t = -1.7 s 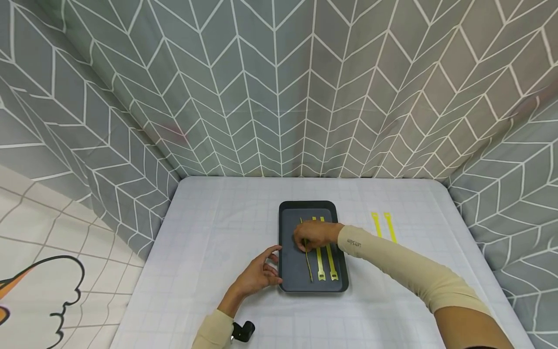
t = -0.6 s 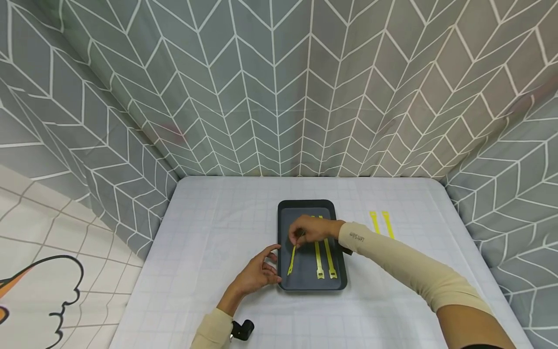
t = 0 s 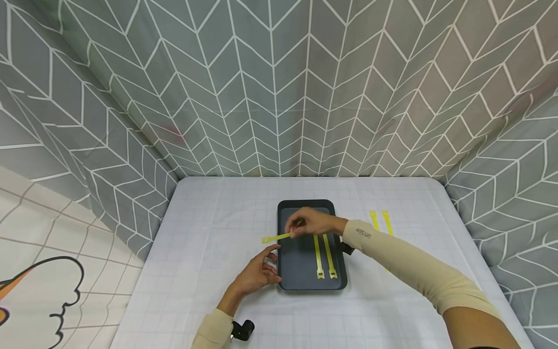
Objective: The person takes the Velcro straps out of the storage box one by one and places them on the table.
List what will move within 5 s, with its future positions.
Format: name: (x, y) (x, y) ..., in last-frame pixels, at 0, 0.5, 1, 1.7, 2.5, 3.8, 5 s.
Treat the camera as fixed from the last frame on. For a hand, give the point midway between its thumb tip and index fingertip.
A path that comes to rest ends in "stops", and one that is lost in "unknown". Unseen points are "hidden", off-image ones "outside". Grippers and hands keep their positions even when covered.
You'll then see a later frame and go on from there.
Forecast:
yellow Velcro strap: (292, 234) (298, 227) (304, 223) (319, 220) (338, 219) (363, 237) (369, 239)
right hand: (287, 238) (293, 230) (298, 225) (315, 219) (335, 218) (363, 234) (369, 239)

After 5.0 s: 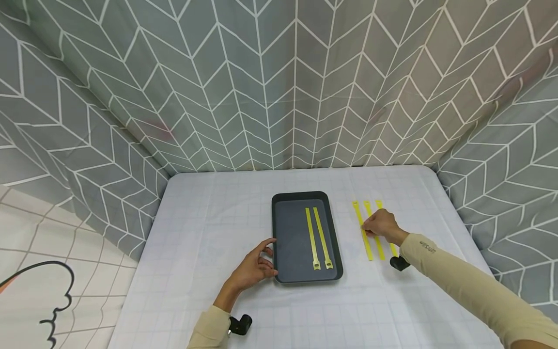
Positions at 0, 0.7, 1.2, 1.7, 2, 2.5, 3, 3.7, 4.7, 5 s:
right hand: (364, 230) (364, 232) (365, 232) (363, 223) (360, 218) (350, 211) (336, 210) (320, 220) (309, 239) (308, 242)

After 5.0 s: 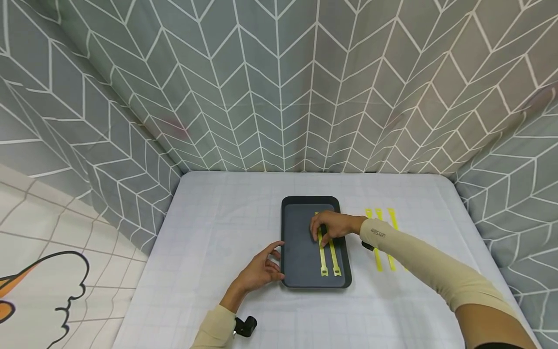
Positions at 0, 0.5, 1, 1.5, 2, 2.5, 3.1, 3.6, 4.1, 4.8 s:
yellow Velcro strap: (321, 244) (321, 244) (320, 244) (319, 244) (312, 240) (311, 230) (329, 222) (337, 215) (349, 214) (360, 231)
right hand: (318, 247) (320, 249) (320, 250) (319, 252) (310, 247) (309, 235) (321, 221) (332, 213) (347, 212) (360, 228)

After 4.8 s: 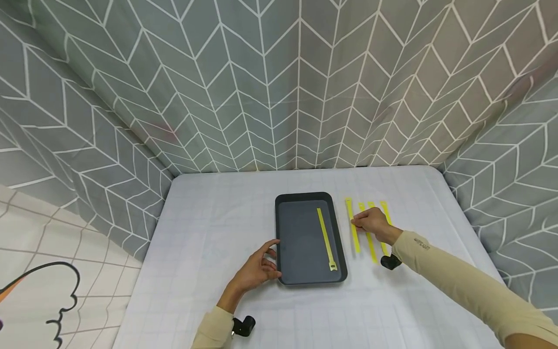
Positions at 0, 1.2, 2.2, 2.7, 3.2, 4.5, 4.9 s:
right hand: (353, 222) (356, 230) (357, 230) (355, 219) (340, 215) (321, 246) (322, 247)

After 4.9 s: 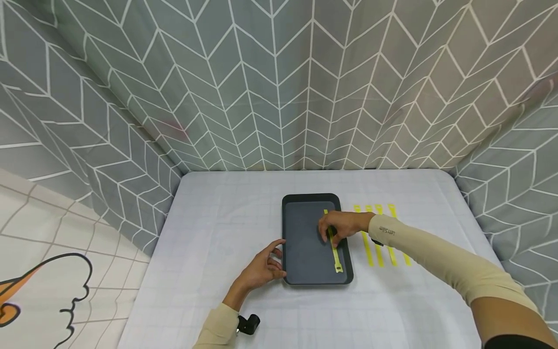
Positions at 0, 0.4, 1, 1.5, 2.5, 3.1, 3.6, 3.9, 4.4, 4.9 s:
yellow Velcro strap: (332, 240) (332, 240) (332, 240) (333, 240) (328, 238) (319, 225) (329, 211) (339, 205) (348, 209) (352, 220)
right hand: (329, 248) (332, 249) (332, 248) (333, 247) (327, 244) (313, 230) (320, 208) (332, 202) (344, 205) (351, 216)

